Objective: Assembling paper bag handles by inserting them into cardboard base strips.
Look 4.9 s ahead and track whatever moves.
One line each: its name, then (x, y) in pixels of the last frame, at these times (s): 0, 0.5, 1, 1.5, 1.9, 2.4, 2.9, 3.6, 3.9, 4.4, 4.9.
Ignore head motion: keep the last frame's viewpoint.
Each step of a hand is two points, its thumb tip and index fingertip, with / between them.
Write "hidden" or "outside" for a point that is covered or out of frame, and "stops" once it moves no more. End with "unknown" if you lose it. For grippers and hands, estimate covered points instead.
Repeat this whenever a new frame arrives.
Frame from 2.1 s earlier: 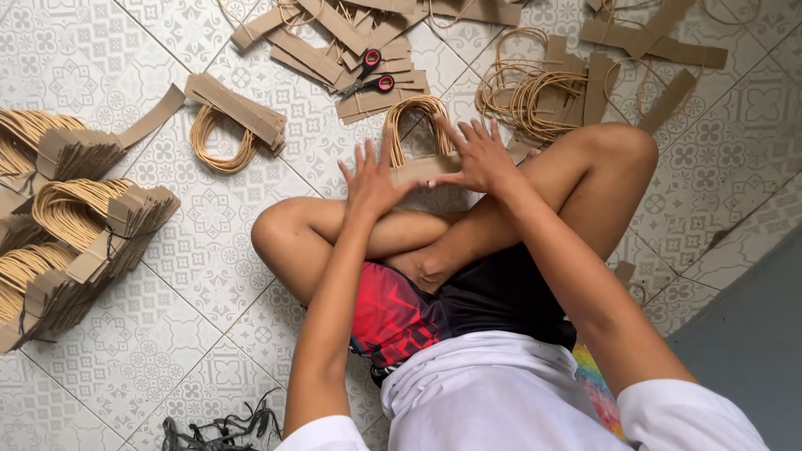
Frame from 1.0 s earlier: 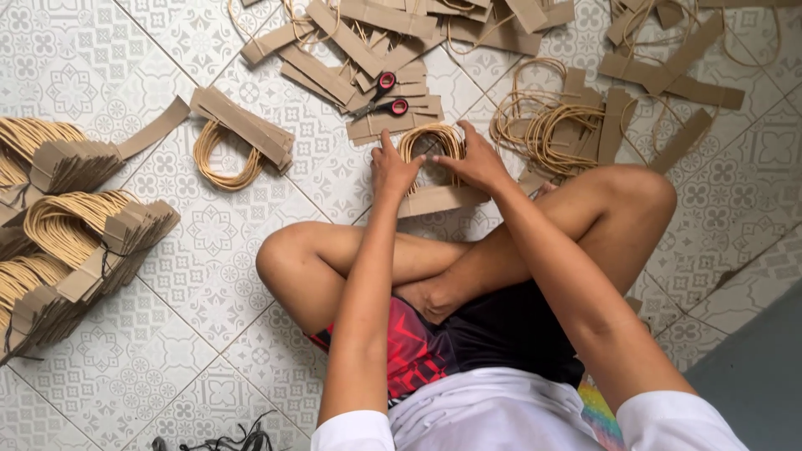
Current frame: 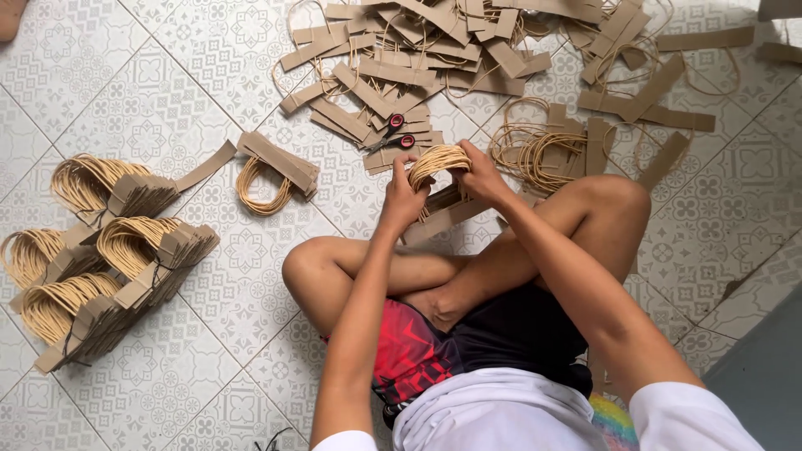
thick stack of paper bag handles: (441, 188) (473, 193) (477, 168) (458, 170) (448, 168) (433, 185) (431, 226) (411, 263) (423, 271) (449, 291) (457, 305)
small bunch of paper bag handles: hidden hidden (558, 167) (553, 166) (553, 164) (601, 123) (527, 183) (456, 260) hidden hidden hidden
left hand: (426, 187)/(413, 163) (475, 201)/(484, 200) (487, 175)/(485, 178) (466, 172)/(469, 173) (457, 164)/(460, 166) (450, 182)/(454, 177) (469, 238)/(468, 218) (462, 281)/(450, 249) (456, 286)/(451, 261) (479, 349)/(475, 338) (488, 377)/(494, 363)
right hand: (450, 170)/(447, 160) (474, 159)/(449, 144) (529, 148)/(544, 147) (536, 158)/(540, 166) (529, 144)/(535, 156) (608, 106)/(605, 115) (537, 194)/(515, 179) (462, 283)/(461, 264) (452, 284)/(457, 273) (445, 285)/(434, 244) (450, 297)/(429, 262)

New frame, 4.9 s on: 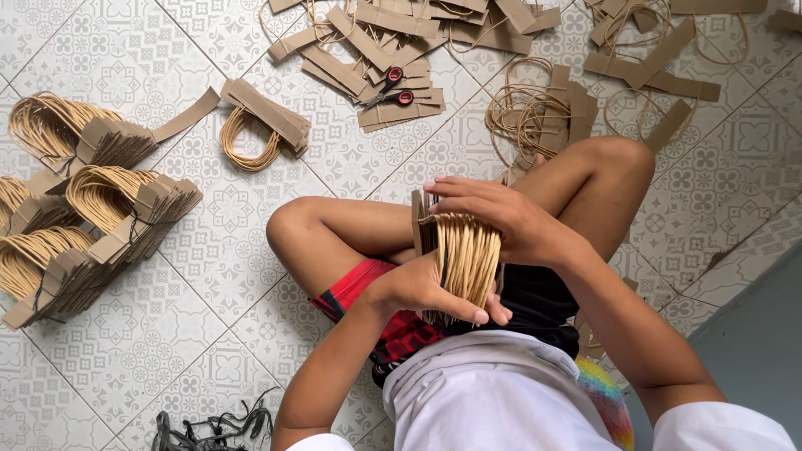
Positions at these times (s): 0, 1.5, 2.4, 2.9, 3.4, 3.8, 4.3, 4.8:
thick stack of paper bag handles: (461, 256) (440, 121) (425, 130) (423, 142) (423, 182) (420, 231) (422, 245) (422, 255)
small bunch of paper bag handles: hidden (546, 128) (545, 110) (563, 93) (560, 97) (474, 220) hidden hidden
left hand: (491, 327)/(497, 315) (458, 131)/(460, 138) (439, 126)/(441, 136) (435, 137)/(441, 142) (428, 185)/(452, 173) (443, 228)/(452, 205) (435, 254)/(434, 217) (434, 262)/(439, 227)
right hand: (452, 249)/(433, 210) (513, 133)/(535, 134) (513, 111)/(526, 121) (536, 96)/(539, 103) (557, 110)/(556, 100) (464, 239)/(460, 228) (447, 272)/(450, 246) (469, 263)/(463, 238)

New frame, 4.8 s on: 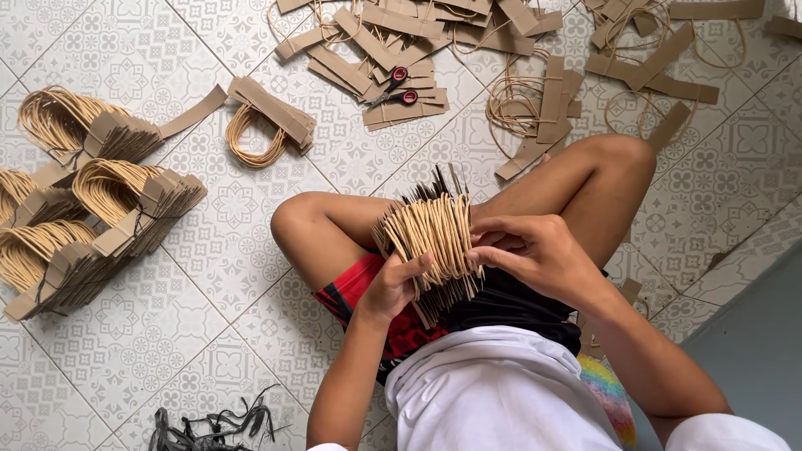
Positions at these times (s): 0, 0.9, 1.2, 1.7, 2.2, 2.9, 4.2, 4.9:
thick stack of paper bag handles: (427, 243) (471, 275) (479, 284) (481, 276) (483, 227) (428, 151) stops
left hand: (439, 250)/(443, 218) (482, 322)/(520, 320) (506, 344)/(498, 365) (488, 342)/(456, 335) (498, 288)/(437, 177) (414, 133)/(413, 110) (410, 177)/(425, 154) (414, 175)/(420, 165)
right hand: (474, 250)/(468, 226) (467, 266)/(444, 228) (469, 284)/(459, 254) (479, 294)/(485, 258) (483, 177)/(502, 195) (440, 118)/(445, 120) (470, 183)/(447, 142) (462, 174)/(445, 149)

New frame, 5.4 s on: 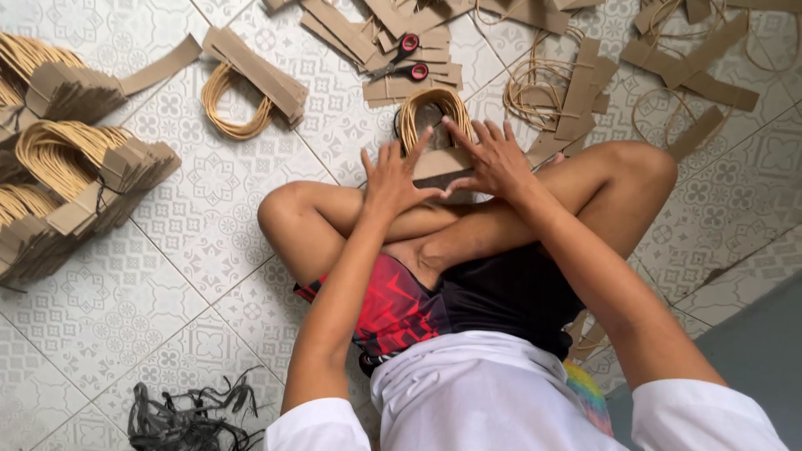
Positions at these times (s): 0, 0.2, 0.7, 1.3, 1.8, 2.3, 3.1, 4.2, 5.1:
thick stack of paper bag handles: (435, 140) (434, 136) (434, 132) (428, 125) (431, 126) (425, 143) stops
small stack of paper bag handles: (249, 83) (249, 83) (249, 83) (249, 83) (249, 83) (249, 83) (257, 96) (387, 90) (436, 136)
left hand: (443, 198)/(428, 127) (420, 149)/(376, 111) (420, 148)/(382, 134) (425, 117)/(390, 93) (418, 127)/(399, 99) (304, 114)/(285, 103) (225, 119)/(214, 116) (340, 39)/(341, 30) (410, 97)/(427, 102)
right hand: (446, 196)/(446, 118) (453, 140)/(478, 90) (463, 133)/(481, 115) (434, 110)/(462, 74) (444, 125)/(458, 93) (391, 79)/(394, 60) (261, 87)/(278, 66) (396, 100)/(402, 80) (479, 152)/(499, 135)

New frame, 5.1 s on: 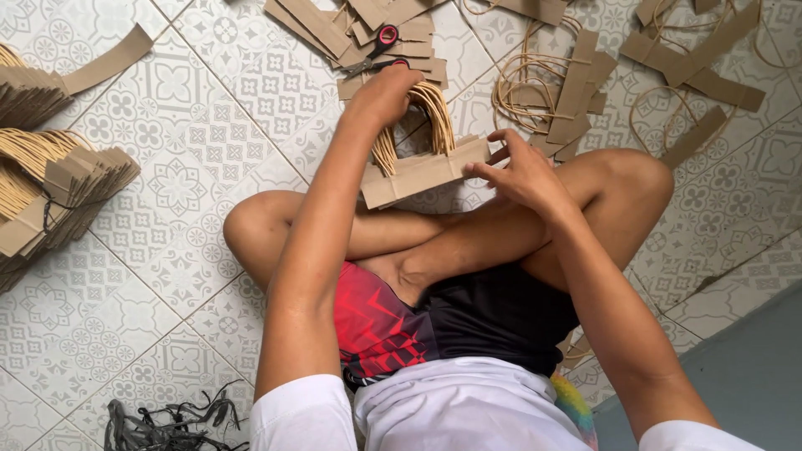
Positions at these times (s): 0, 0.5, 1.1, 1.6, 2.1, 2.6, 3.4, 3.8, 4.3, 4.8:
thick stack of paper bag handles: (420, 157) (418, 140) (418, 140) (423, 141) (421, 147) (423, 137) (420, 137) (418, 138) (424, 134) (424, 147)
left hand: (390, 99)/(409, 105) (426, 186)/(413, 103) (388, 201)/(411, 149) (390, 172)/(412, 153) (421, 223)/(387, 132) (380, 135)/(358, 135) (405, 158)/(373, 147) (404, 164)/(354, 125) (394, 163)/(422, 141) (389, 164)/(416, 151)
right hand: (464, 167)/(487, 146) (453, 196)/(433, 139) (464, 183)/(434, 143) (470, 182)/(438, 144) (453, 228)/(429, 127) (453, 136)/(485, 121) (448, 142)/(478, 132) (445, 151)/(488, 105) (459, 190)/(434, 134) (469, 173)/(435, 143)

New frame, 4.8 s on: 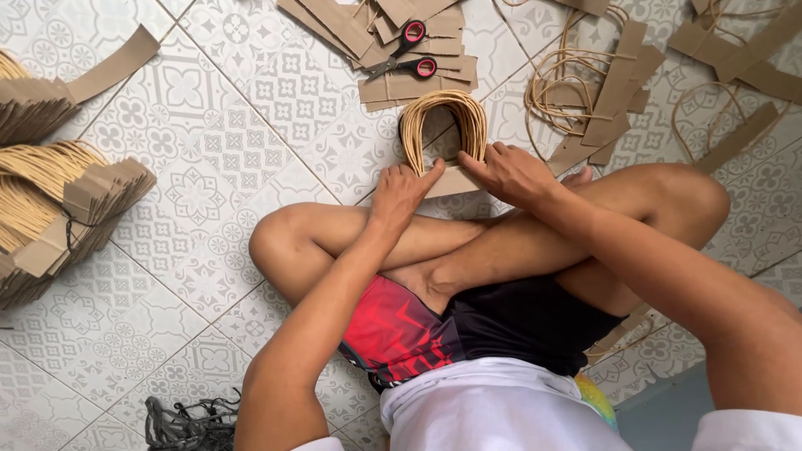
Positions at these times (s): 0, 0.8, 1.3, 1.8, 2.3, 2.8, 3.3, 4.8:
small bunch of paper bag handles: (589, 95) (589, 95) (589, 95) (589, 95) (589, 95) (582, 96) (590, 85) (780, 241)
left hand: (409, 172)/(438, 159) (407, 172)/(431, 162) (425, 222)/(439, 152) (383, 150)/(361, 151) (399, 160)/(370, 152) (536, 89)/(535, 74) (542, 70)/(538, 58) outside/(796, 255)
right hand: (492, 178)/(458, 150) (488, 179)/(458, 152) (488, 214)/(446, 154) (513, 133)/(517, 133) (490, 149)/(506, 134) (575, 93)/(581, 84) (572, 57)/(567, 69) (782, 178)/outside

